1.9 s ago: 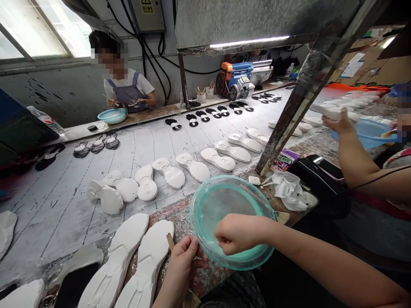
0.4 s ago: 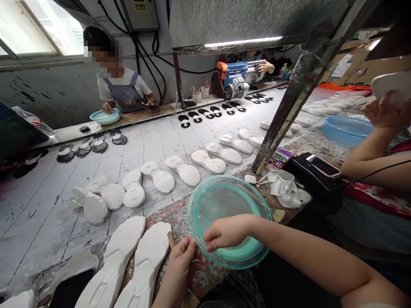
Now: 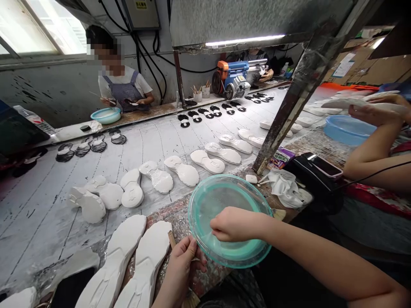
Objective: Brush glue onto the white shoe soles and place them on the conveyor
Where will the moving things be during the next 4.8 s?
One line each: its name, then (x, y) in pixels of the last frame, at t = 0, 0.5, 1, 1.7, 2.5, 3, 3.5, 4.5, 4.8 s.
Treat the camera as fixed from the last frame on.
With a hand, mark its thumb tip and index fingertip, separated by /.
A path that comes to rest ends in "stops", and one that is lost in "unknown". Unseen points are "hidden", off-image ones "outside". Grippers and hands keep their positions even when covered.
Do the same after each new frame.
right hand: (216, 234)/(221, 235) (217, 211)/(224, 213) (220, 199)/(226, 202) (207, 239)/(208, 242) (209, 231)/(209, 234) (213, 225)/(214, 229) (207, 237)/(210, 242) (209, 230)/(210, 232) (214, 225)/(212, 228)

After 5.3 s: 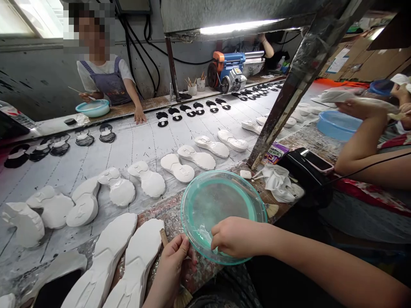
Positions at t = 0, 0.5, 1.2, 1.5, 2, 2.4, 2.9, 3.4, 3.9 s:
wooden-handled glue brush: (172, 264) (173, 263) (173, 263) (170, 266) (168, 270) (168, 270) (166, 272) stops
left hand: (192, 235)/(190, 250) (192, 236)/(189, 250) (192, 234)/(190, 248) (191, 238)/(189, 251) (189, 244)/(189, 252) (187, 244)/(188, 251) stops
right hand: (222, 248)/(215, 256) (228, 225)/(223, 230) (224, 212)/(222, 217) (208, 235)/(214, 235) (215, 230)/(215, 234) (216, 226)/(215, 230) (219, 203)/(222, 207) (217, 215)/(218, 220) (212, 225)/(215, 226)

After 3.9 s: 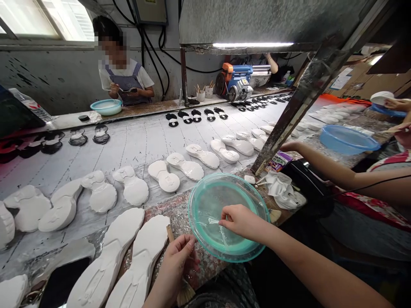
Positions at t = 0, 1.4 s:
right hand: (220, 222)/(222, 223) (224, 240)/(233, 237)

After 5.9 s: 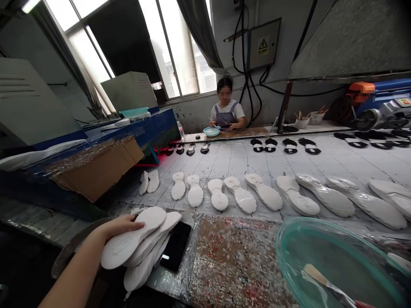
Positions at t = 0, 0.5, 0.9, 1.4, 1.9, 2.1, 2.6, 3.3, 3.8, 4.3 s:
wooden-handled glue brush: hidden hidden outside (327, 279) (343, 278) (334, 278) (325, 276) outside outside outside
white shoe sole: (217, 194) (217, 194) (213, 187) (226, 219) (241, 240) (251, 251) (247, 246) (253, 239) (251, 245) (241, 229)
pair of white shoe soles: (137, 237) (156, 218) stops
left hand: (142, 223)/(139, 219) (149, 203)/(139, 198) (222, 190)/(217, 187) (222, 226)/(222, 212) (233, 236)/(242, 234) (242, 247)/(252, 242) (238, 238)/(246, 238) (243, 228)/(257, 231) (243, 231)/(256, 236) (233, 219)/(243, 221)

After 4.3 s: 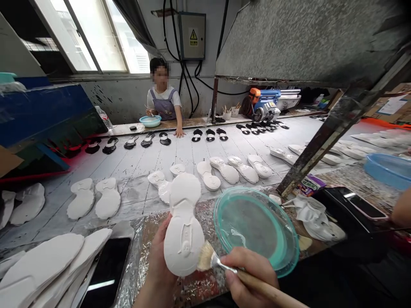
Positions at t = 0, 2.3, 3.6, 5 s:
wooden-handled glue brush: (247, 279) (234, 273) (229, 254) (240, 204)
white shoe sole: (184, 224) (190, 238) hidden (186, 235)
left hand: (176, 217)/(185, 215) (181, 229)/(188, 225) unknown
right hand: (231, 272)/(225, 269) (218, 266)/(208, 262) (206, 246)/(199, 249) (224, 205)/(219, 217)

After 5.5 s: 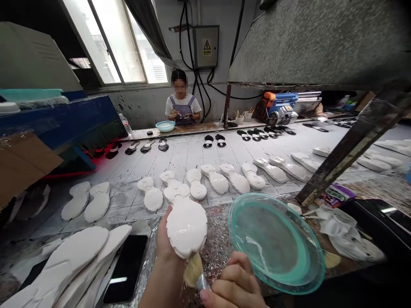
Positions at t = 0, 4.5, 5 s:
white shoe sole: (186, 227) hidden (71, 204)

